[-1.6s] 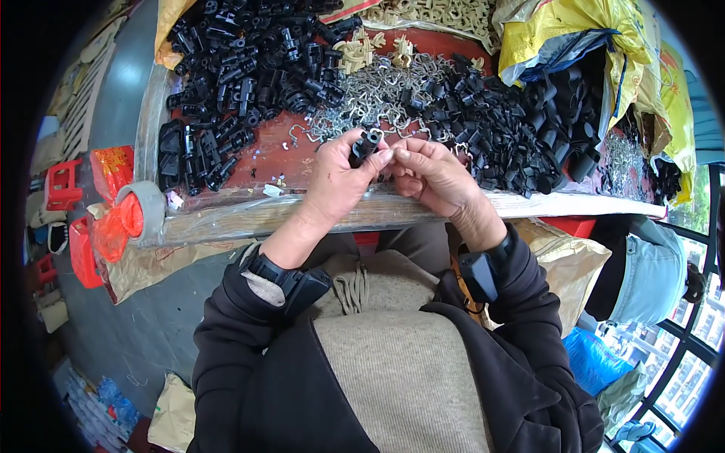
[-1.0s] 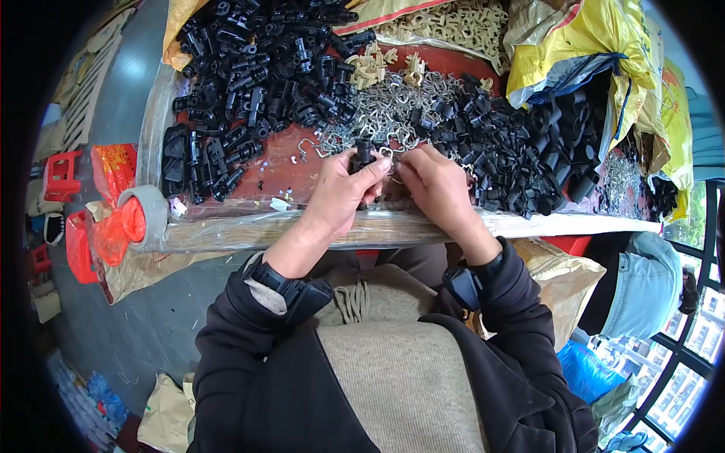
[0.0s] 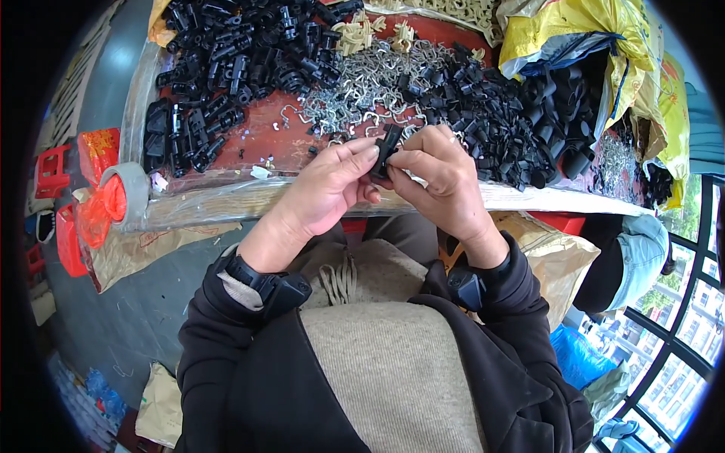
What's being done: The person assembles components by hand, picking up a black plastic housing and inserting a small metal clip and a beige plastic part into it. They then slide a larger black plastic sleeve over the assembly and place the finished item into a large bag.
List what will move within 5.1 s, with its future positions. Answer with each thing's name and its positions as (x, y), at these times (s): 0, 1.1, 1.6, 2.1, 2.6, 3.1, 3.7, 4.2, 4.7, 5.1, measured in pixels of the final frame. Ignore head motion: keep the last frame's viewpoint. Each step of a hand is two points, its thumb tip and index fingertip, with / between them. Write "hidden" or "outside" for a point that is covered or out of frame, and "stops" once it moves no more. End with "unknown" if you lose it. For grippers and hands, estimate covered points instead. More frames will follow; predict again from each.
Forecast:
black plastic housing: (386, 152) (368, 140) (358, 130) (362, 118) (370, 124) (376, 135) (388, 150) (398, 166) (365, 141) (376, 113)
small metal clip: hidden hidden hidden (400, 121) (395, 139) (398, 149) (387, 167) hidden hidden hidden
beige plastic part: hidden hidden hidden hidden hidden hidden hidden hidden (404, 42) (406, 126)
left hand: (372, 145)/(397, 146) (358, 147)/(376, 144) (345, 136)/(360, 133) (348, 127)/(367, 121) (349, 131)/(373, 127) (354, 145)/(376, 143) (369, 153)/(384, 151) (384, 174)/(398, 172) (355, 147)/(370, 146) (366, 128)/(383, 120)
right hand: (401, 171)/(398, 161) (397, 116)/(401, 108) (416, 93)/(418, 89) (411, 124)/(411, 139) (399, 137)/(399, 143) (404, 154)/(411, 159) (397, 162)/(408, 162) (402, 185)/(415, 180) (408, 51)/(410, 46) (420, 125)/(410, 130)

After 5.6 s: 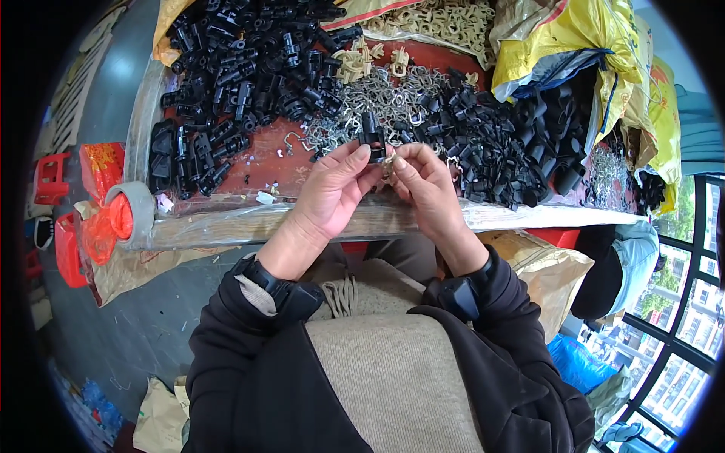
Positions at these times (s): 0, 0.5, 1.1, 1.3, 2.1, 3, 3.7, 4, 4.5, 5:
black plastic housing: (373, 137) (367, 137) (382, 155) (391, 164) (384, 168) (391, 171) (398, 174) (407, 171) (391, 171) (392, 160)
beige plastic part: (389, 170) (385, 167) (400, 165) (392, 178) (383, 175) (390, 183) (395, 182) (404, 180) (384, 175) (377, 165)
small black plastic button: hidden hidden hidden hidden (434, 101) (405, 173) (395, 175) (404, 173) (387, 170) hidden
black plastic sleeve with strap: (570, 173) (570, 173) (570, 173) (570, 173) (570, 173) (570, 173) (570, 173) (566, 173) (553, 153) (459, 162)
left hand: (361, 149)/(374, 141) (356, 147)/(367, 143) (370, 165)/(381, 157) (376, 175)/(388, 168) (373, 174)/(385, 172) (383, 184)/(391, 174) (391, 174)/(398, 179) (402, 171)/(407, 175) (380, 170)/(388, 165) (374, 155)/(383, 150)
right hand: (397, 160)/(391, 153) (388, 174)/(389, 153) (412, 156)/(416, 158) (403, 168)/(407, 170) (435, 103)/(442, 95) (415, 176)/(411, 155) (549, 159)/(552, 159) (559, 171)/(572, 170) (557, 161)/(559, 137) (480, 166)/(460, 140)

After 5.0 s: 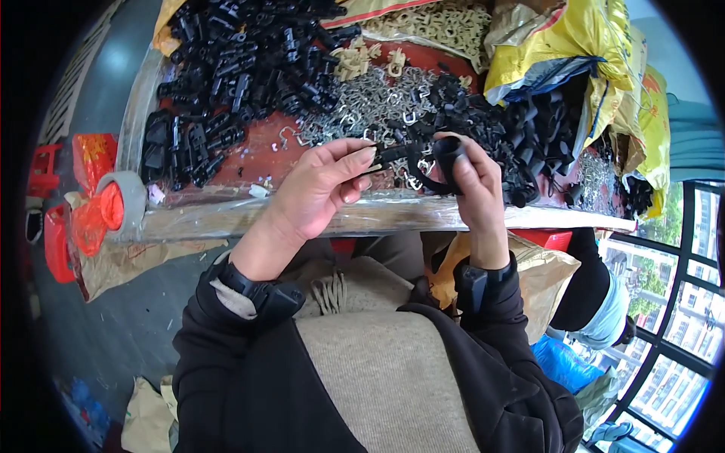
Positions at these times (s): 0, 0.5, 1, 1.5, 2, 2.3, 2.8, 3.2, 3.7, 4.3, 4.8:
black plastic housing: (385, 156) (388, 189) (351, 154) (318, 124) (289, 100) (285, 101) (298, 149) (312, 159) (303, 159) (300, 158) (304, 153)
beige plastic part: (370, 161) (386, 184) hidden hidden hidden hidden hidden hidden hidden hidden hidden
black plastic sleeve with strap: (450, 160) (422, 196) (413, 207) (509, 241) hidden hidden hidden hidden hidden hidden hidden
small metal clip: hidden hidden hidden hidden hidden hidden (371, 136) (365, 145) (355, 159) (346, 158) (346, 150)
left hand: (368, 151)/(376, 146) (394, 189)/(393, 182) (398, 200)/(400, 182) (386, 196)/(376, 149) (286, 118)/(291, 86) (279, 115)/(285, 87) (297, 152)/(298, 134) (325, 171)/(322, 149) (315, 164)/(315, 145) (316, 160)/(316, 153) (319, 155)/(319, 149)
right hand: (471, 163)/(451, 139) (406, 216)/(408, 176) (397, 235)/(399, 175) (507, 257)/(507, 224) (551, 262)/(558, 255) (407, 172)/(398, 163) (376, 164)/(376, 154) (351, 176)/(355, 164) (354, 170)/(362, 158) (352, 169)/(356, 166) (346, 178)/(355, 166)

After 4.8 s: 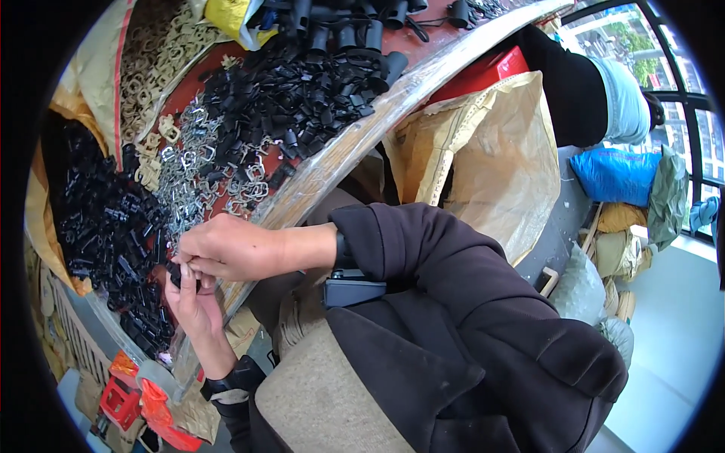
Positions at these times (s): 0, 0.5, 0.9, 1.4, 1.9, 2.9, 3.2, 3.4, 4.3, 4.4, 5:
black plastic housing: (177, 275) (213, 258) (222, 251) (232, 258) (225, 246) (206, 253) (201, 253) (202, 256) (188, 245) (187, 244) (192, 251)
small metal clip: hidden hidden hidden hidden hidden hidden hidden (208, 193) (205, 238) (201, 241) (208, 238)
left hand: (183, 266)/(184, 257) (204, 257)/(213, 239) (207, 261)/(222, 240) (223, 262)/(237, 242) (220, 255)/(234, 241) (199, 265)/(210, 250) (196, 271)/(204, 255) (196, 271)/(203, 256) (183, 264)/(188, 249) (183, 263)/(188, 248) (187, 269)/(196, 255)
right hand: (199, 270)/(194, 257) (225, 254)/(219, 249) (234, 258)/(229, 255) (240, 259)/(244, 255) (237, 251)/(234, 248) (219, 182)/(207, 171) (212, 187)/(199, 177) (212, 190)/(203, 183) (200, 231)/(204, 231) (198, 237)/(202, 235) (209, 238)/(212, 233)

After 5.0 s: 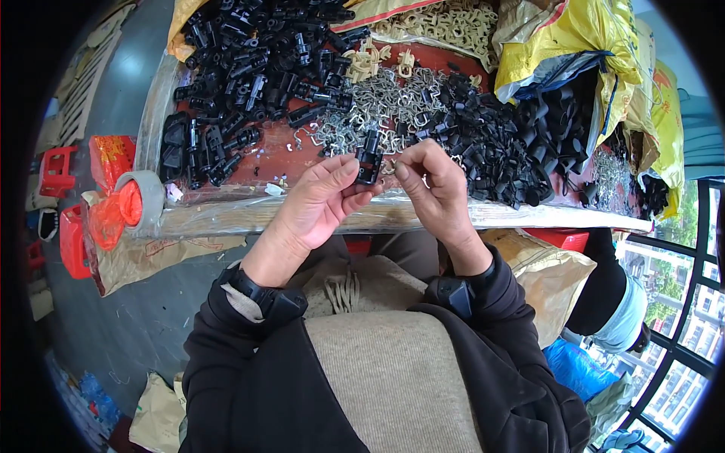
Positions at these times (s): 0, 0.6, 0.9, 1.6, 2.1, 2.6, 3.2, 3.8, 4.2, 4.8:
black plastic housing: (369, 157) (377, 173) (381, 176) (374, 170) (356, 156) (368, 153) (372, 157) (380, 171) stops
small metal clip: (392, 166) (380, 190) hidden hidden hidden hidden hidden hidden hidden hidden
beige plastic part: (406, 69) (406, 69) (406, 69) (406, 69) (401, 61) (413, 93) (428, 140) (385, 173) (385, 184) (382, 181)
left hand: (350, 163)/(362, 162) (361, 175)/(372, 176) (366, 175)/(377, 177) (359, 175)/(369, 174) (341, 165)/(354, 163) (353, 162)/(367, 159) (359, 163)/(371, 162) (364, 175)/(375, 172) (374, 183)/(383, 180) (374, 178)/(383, 177)
right hand: (394, 168)/(399, 168) (390, 183)/(394, 180) (391, 187)/(393, 183) (385, 180)/(390, 177) (406, 60)/(410, 52) (425, 140)/(419, 123) (434, 143)/(439, 141) (389, 170)/(399, 166) (391, 176)/(401, 173) (474, 148)/(477, 138)

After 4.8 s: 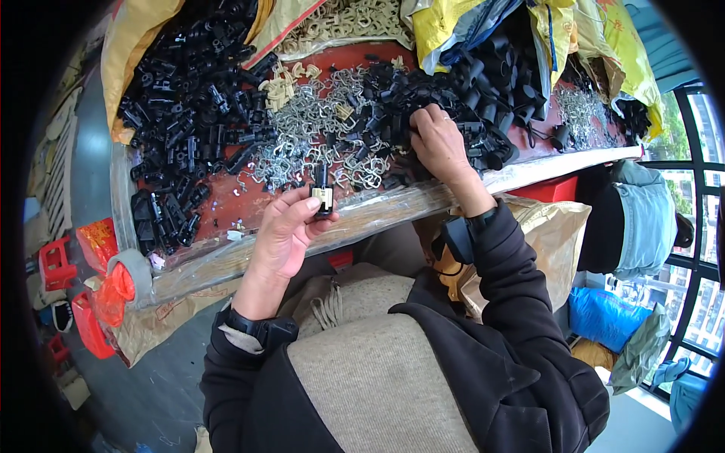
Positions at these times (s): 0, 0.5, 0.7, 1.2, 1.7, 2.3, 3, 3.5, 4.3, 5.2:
black plastic housing: (322, 190) (323, 191) (327, 187) (333, 199) (350, 196) (347, 187) (331, 205) (332, 204) (328, 208) hidden
beige plastic part: (322, 198) (319, 202) (321, 200) (330, 210) (350, 205) (341, 198) (314, 207) hidden hidden hidden
small black plastic button: (415, 127) (387, 142) (363, 167) (334, 204) (345, 200) (342, 191) hidden hidden hidden hidden
black plastic sleeve with strap: (503, 154) (503, 154) (503, 154) (503, 154) (502, 153) (429, 142) (375, 194) (371, 201) (358, 221) (527, 230)
left hand: (310, 199)/(323, 193) (316, 202)/(326, 192) (317, 200)/(327, 189) (320, 206)/(332, 197) (335, 200)/(347, 202) (334, 188)/(342, 180) (323, 202)/(333, 192) (339, 200)/(345, 190) (341, 222)/(323, 156) (298, 176)/(272, 138)
right hand: (417, 130)/(416, 120) (398, 144)/(394, 128) (372, 171)/(360, 147) (341, 213)/(339, 189) (506, 170)/(502, 147) (437, 146)/(448, 117) (382, 219)/(390, 175) (381, 220)/(389, 190) (355, 267)/(335, 180) (540, 221)/(521, 204)

